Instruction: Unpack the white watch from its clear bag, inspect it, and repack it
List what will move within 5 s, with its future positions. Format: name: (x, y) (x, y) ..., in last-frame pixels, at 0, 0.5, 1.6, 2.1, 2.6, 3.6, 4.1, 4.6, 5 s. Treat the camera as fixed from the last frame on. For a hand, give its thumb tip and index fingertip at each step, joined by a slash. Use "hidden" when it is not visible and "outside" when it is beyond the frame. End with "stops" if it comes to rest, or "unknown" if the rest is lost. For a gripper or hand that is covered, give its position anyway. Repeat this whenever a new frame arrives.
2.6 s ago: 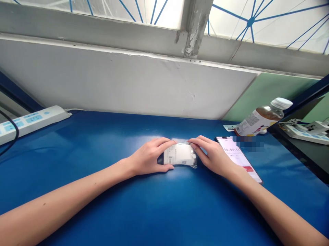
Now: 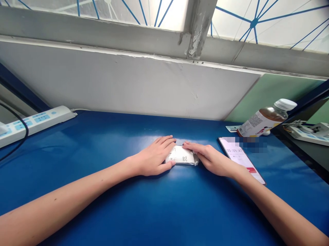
right hand: (196, 153)/(181, 147) (195, 151)/(185, 147) (190, 157)/(184, 151) (189, 160)/(185, 154) (188, 158)/(184, 154) (190, 156)/(186, 154) stops

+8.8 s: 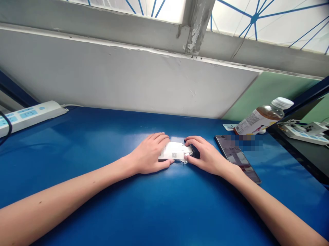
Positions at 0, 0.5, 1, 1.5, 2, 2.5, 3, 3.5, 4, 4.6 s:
clear plastic bag with white label: (175, 152) (174, 152) (174, 151) (174, 152) (175, 152) (175, 152) (175, 151) (175, 151) (175, 152) (190, 157)
white wristwatch: (188, 149) (188, 149) (190, 148) (189, 149) (190, 149) (191, 149) (190, 149) (195, 146) (202, 125) (195, 137)
left hand: (172, 161)/(172, 144) (173, 161)/(172, 144) (172, 161)/(172, 143) (173, 161)/(172, 143) (172, 161)/(173, 144) (173, 161)/(173, 144) (173, 161)/(173, 143) (173, 160)/(173, 143) (172, 161)/(173, 144) (174, 156)/(170, 129)
right hand: (186, 156)/(185, 148) (187, 155)/(187, 148) (190, 153)/(189, 146) (189, 154)/(183, 147) (188, 156)/(186, 149) (189, 154)/(186, 147) (191, 153)/(188, 147) (194, 151)/(191, 147) (208, 132)/(202, 126) (200, 139)/(195, 134)

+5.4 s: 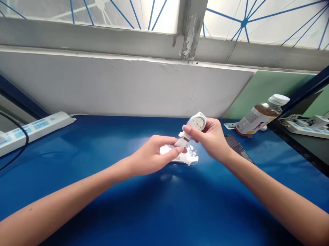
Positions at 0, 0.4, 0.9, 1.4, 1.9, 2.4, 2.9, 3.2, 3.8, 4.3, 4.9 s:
white wristwatch: (194, 127) (179, 123) (177, 123) (178, 129) (178, 130) (180, 131) (181, 133) (180, 135) (193, 121) (176, 127) (175, 130)
left hand: (184, 150)/(187, 156) (185, 135)/(188, 147) (186, 136)/(190, 149) (186, 141)/(192, 153) (185, 140)/(188, 152) (189, 147)/(195, 154) (190, 151)/(193, 154) (189, 150)/(196, 156) (193, 161)/(202, 150) (183, 138)/(187, 139) (186, 141)/(188, 155)
right hand: (182, 126)/(189, 134) (181, 109)/(168, 119) (173, 122)/(163, 128) (173, 119)/(163, 122) (177, 116)/(163, 120) (175, 117)/(169, 122) (174, 121)/(163, 120) (173, 121)/(163, 122) (195, 105)/(183, 105) (175, 115)/(172, 125) (172, 120)/(167, 124)

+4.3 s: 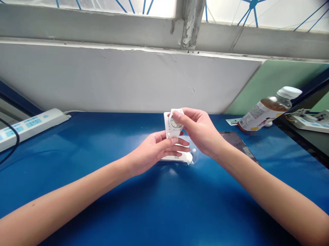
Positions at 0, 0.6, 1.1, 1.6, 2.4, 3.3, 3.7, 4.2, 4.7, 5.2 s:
white wristwatch: (175, 124) (173, 128) (176, 128) (180, 133) (179, 134) (178, 133) (172, 129) (182, 144) (182, 151) (190, 146)
left hand: (182, 137)/(186, 138) (186, 140)/(188, 155) (186, 142)/(192, 150) (190, 148)/(192, 161) (187, 143)/(189, 155) (186, 143)/(187, 153) (175, 140)/(174, 146) (172, 147)/(177, 139) (179, 160)/(181, 149) (179, 162)/(180, 145)
right hand: (173, 111)/(170, 122) (170, 117)/(164, 121) (172, 114)/(164, 121) (175, 114)/(159, 120) (176, 113)/(161, 119) (180, 108)/(163, 115) (172, 120)/(162, 117) (191, 151)/(183, 143) (196, 161)/(187, 152) (201, 153)/(193, 144)

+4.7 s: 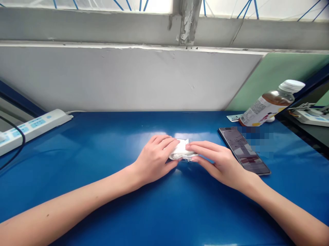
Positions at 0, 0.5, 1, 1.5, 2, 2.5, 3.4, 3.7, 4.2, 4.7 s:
clear plastic bag with white label: (181, 155) (179, 151) stops
white wristwatch: (181, 148) (189, 143) (196, 142) (195, 142) (193, 146) (190, 149) stops
right hand: (195, 157)/(186, 149) (200, 149)/(192, 141) (204, 146)/(197, 141) (204, 146)/(198, 141) (200, 152)/(192, 146) (195, 154)/(187, 149) stops

